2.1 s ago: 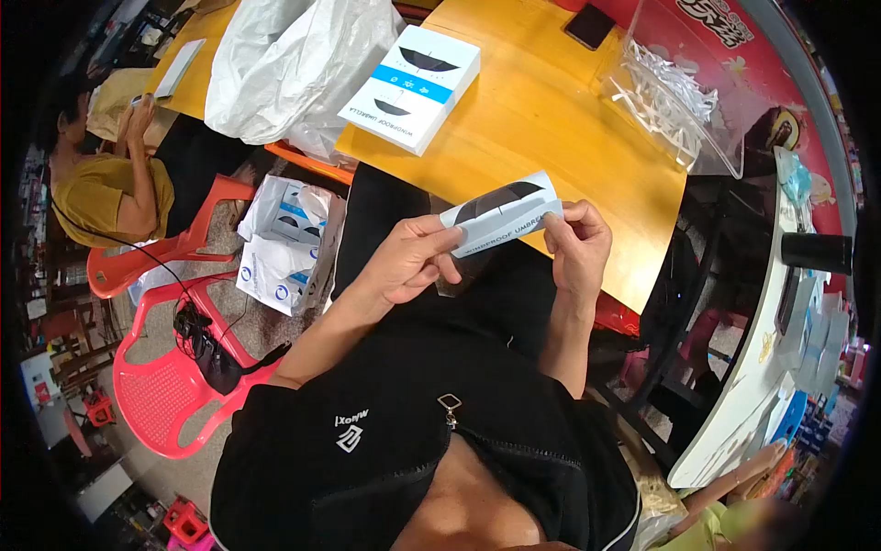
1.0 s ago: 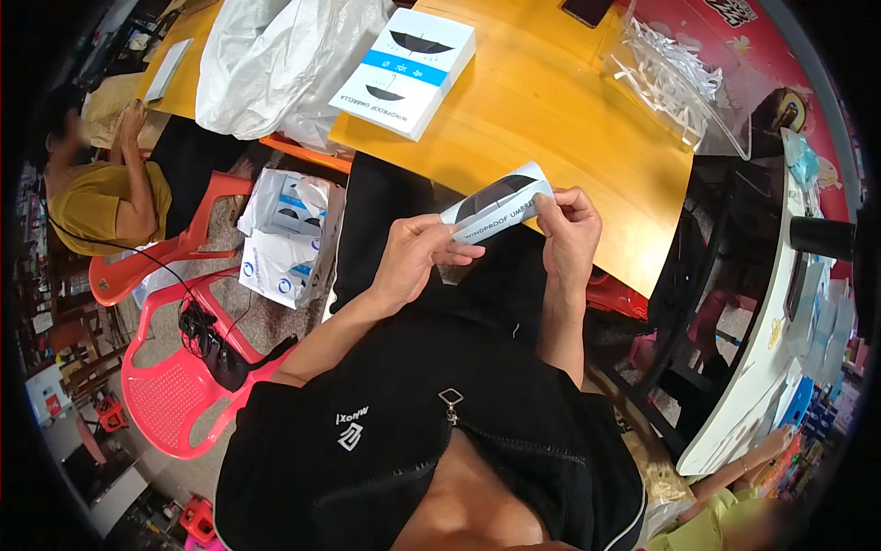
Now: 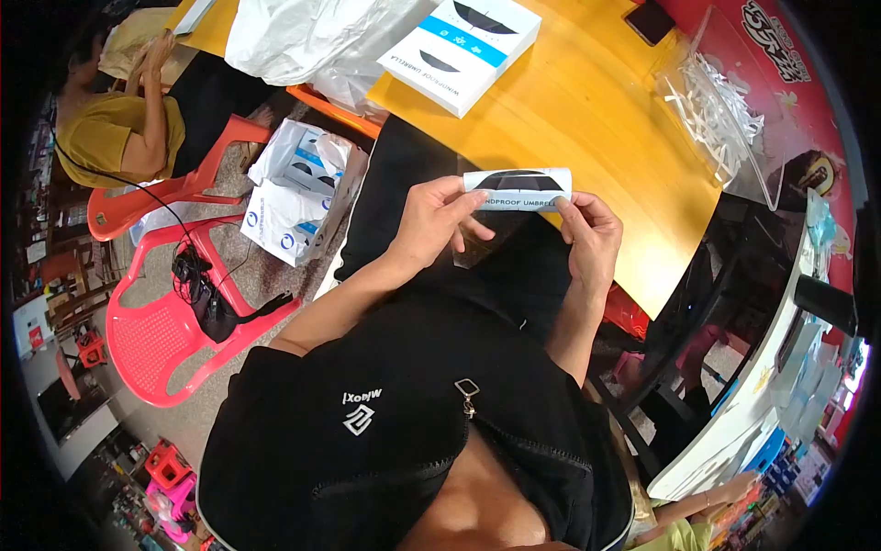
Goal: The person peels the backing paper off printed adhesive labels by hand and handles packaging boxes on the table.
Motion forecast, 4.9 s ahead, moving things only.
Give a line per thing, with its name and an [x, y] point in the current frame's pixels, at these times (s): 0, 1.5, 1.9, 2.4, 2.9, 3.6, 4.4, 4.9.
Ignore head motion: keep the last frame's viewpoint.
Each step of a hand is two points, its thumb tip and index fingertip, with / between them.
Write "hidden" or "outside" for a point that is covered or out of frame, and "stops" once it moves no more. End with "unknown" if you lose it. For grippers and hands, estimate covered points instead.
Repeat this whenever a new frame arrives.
left hand: [484, 196]/[489, 199] [487, 203]/[502, 203] [487, 206]/[502, 204] [494, 207]/[506, 198] [490, 197]/[502, 188] [503, 205]/[513, 195] [500, 212]/[507, 200] [487, 219]/[500, 204]
right hand: [562, 201]/[559, 196] [555, 210]/[551, 204] [557, 207]/[552, 203] [559, 205]/[553, 198] [559, 213]/[563, 205] [563, 220]/[568, 213] [548, 217]/[554, 211] [586, 216]/[585, 214]

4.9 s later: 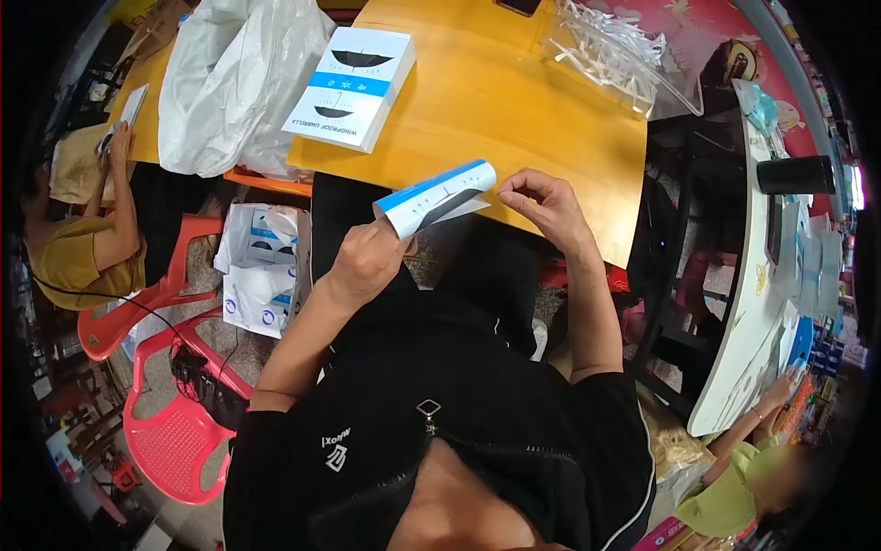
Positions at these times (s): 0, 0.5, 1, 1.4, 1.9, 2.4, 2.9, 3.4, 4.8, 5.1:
umbrella-printed paper sleeve: [435, 198] [443, 211] [440, 209] [426, 191] [433, 187] [416, 173] [429, 180] [435, 192] [423, 194] [425, 199]
white backing paper strip: hidden hidden [472, 224] [461, 210] [452, 272] hidden hidden hidden hidden hidden
left hand: [410, 233]/[414, 215] [407, 245]/[413, 228] [402, 241]/[404, 237] [396, 223]/[395, 220] [405, 220]/[408, 211] [386, 184]/[403, 176] [400, 188]/[416, 182] [409, 199]/[424, 191] [428, 205]/[401, 179] [425, 207]/[411, 192]
right hand: [504, 196]/[504, 195] [487, 218]/[481, 211] [491, 225]/[491, 227] [500, 225]/[502, 215] [492, 273]/[492, 266] [591, 102]/[588, 87] [485, 180]/[489, 174] [486, 181]/[489, 186] [445, 207]/[444, 197] [452, 206]/[449, 202]

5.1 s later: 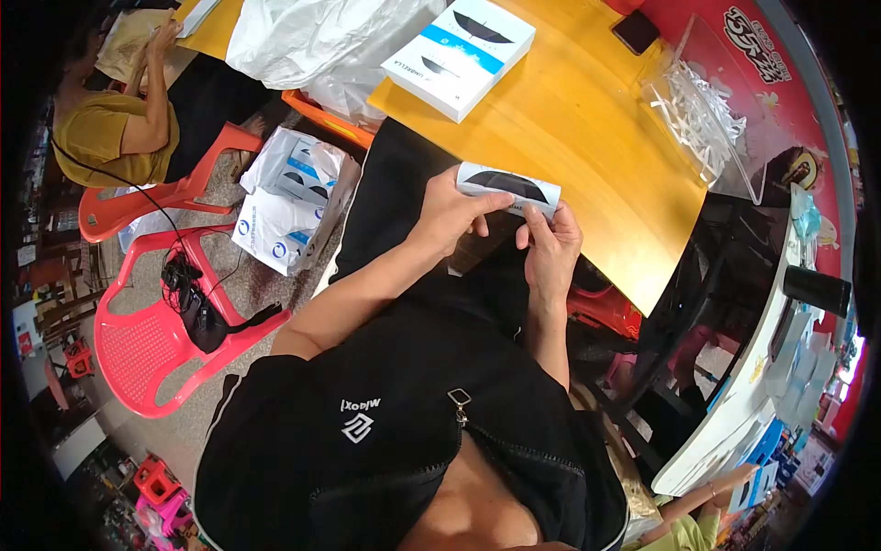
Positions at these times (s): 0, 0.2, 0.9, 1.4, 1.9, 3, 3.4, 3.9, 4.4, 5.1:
umbrella-printed paper sleeve: [509, 189] [512, 194] [487, 194] [486, 217] [445, 202] hidden hidden hidden hidden hidden
umbrella-printed paper sleeve: [460, 50] [460, 50] [460, 50] [460, 50] [460, 50] [460, 50] [459, 51] [528, 125] [538, 244] [532, 213]
left hand: [509, 196]/[496, 176] [495, 191]/[493, 190] [444, 161]/[461, 179] [465, 235]/[463, 155] [439, 208]/[473, 189] outside [332, 154]/[339, 144] [476, 150]/[523, 153] [520, 231]/[534, 210] [514, 228]/[537, 211]
right hand: [533, 204]/[531, 200] [543, 205]/[535, 200] [514, 227]/[521, 212] [516, 226]/[522, 222] [682, 432]/[697, 411] [453, 107]/[470, 75] [457, 103]/[453, 88] [599, 195]/[590, 191] [603, 294]/[602, 286] [599, 241]/[599, 241]

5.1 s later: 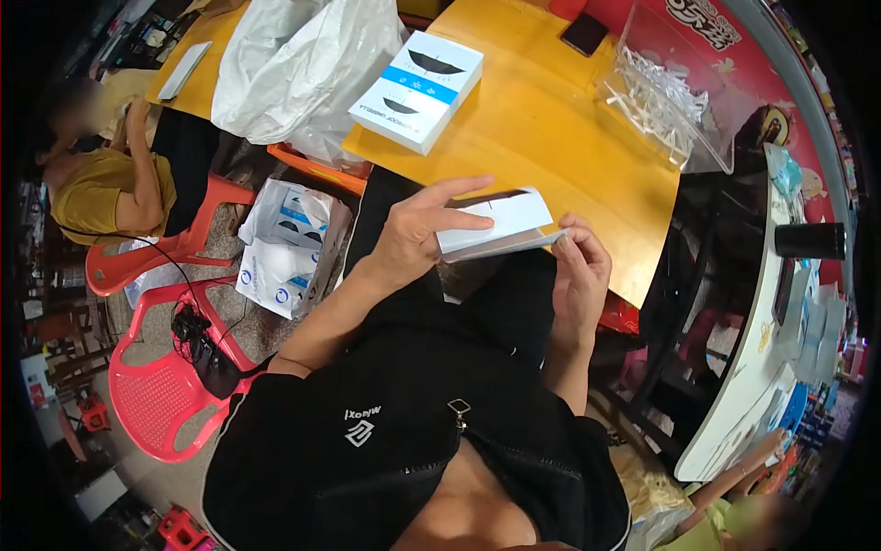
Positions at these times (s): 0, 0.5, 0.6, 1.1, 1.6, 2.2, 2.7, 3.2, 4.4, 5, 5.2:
umbrella-printed paper sleeve: [498, 226] [502, 232] [503, 226] [509, 226] [505, 231] [493, 232] [484, 228] [485, 229] [480, 231] [474, 231] [466, 228]
left hand: [474, 240]/[490, 221] [469, 246]/[485, 244] [451, 234]/[475, 230] [466, 228]/[484, 236] [467, 246]/[489, 245] [468, 242]/[476, 242] [459, 234]/[467, 231] [459, 232]/[469, 229] [451, 230]/[465, 227] [453, 234]/[460, 229] [447, 228]/[455, 226]
right hand: [561, 239]/[561, 239] [547, 215]/[543, 219] [554, 214]/[551, 217] [561, 221]/[561, 225] [558, 226]/[556, 231] [544, 225]/[545, 225] [529, 226]/[522, 219] [526, 227]/[520, 223] [517, 228]/[510, 230] [509, 231]/[502, 230] [504, 233]/[500, 226]

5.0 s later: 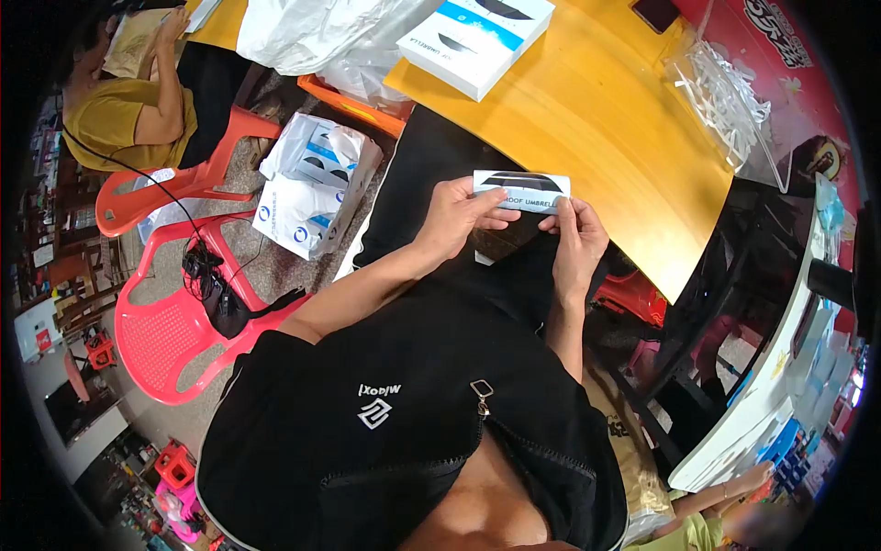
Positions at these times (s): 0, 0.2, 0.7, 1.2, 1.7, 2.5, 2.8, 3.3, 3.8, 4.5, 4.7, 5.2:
umbrella-printed paper sleeve: [522, 191] [515, 187] [517, 179] [517, 180] [517, 178] [520, 177] [525, 179] [529, 191] [519, 175] [531, 173] stops
left hand: [503, 192]/[510, 188] [497, 186]/[505, 184] [501, 190]/[501, 190] [504, 194]/[503, 189] [507, 194]/[497, 196] [510, 197]/[497, 198] [508, 205]/[492, 196] [499, 214]/[506, 201] [482, 197]/[481, 197] [515, 198]/[503, 186] [519, 199]/[511, 184] [518, 205]/[514, 189]
right hand: [564, 200]/[556, 197] [558, 201]/[554, 192] [562, 209]/[569, 208] [557, 213]/[563, 207] [557, 207]/[560, 204] [556, 209]/[562, 204] [583, 203]/[581, 202] [563, 213]/[563, 216] [580, 217]/[573, 221] [566, 211]/[571, 198] [563, 207]/[565, 199] [562, 206]/[565, 203]

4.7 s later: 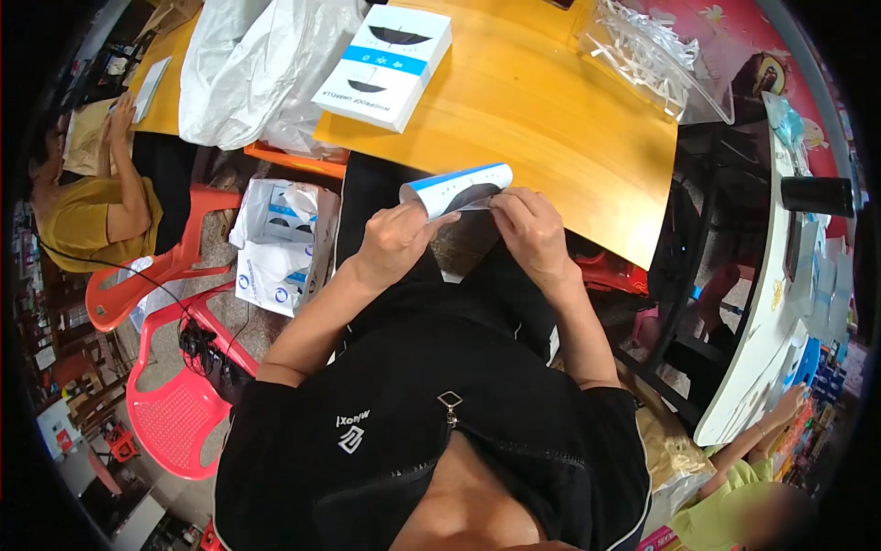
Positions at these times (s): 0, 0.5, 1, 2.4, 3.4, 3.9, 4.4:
left hand: [451, 217]/[438, 206] [453, 222]/[444, 209] [449, 222]/[443, 205] [427, 227]/[423, 230] [439, 225]/[432, 210] [437, 229]/[431, 215] [423, 232]/[428, 227]

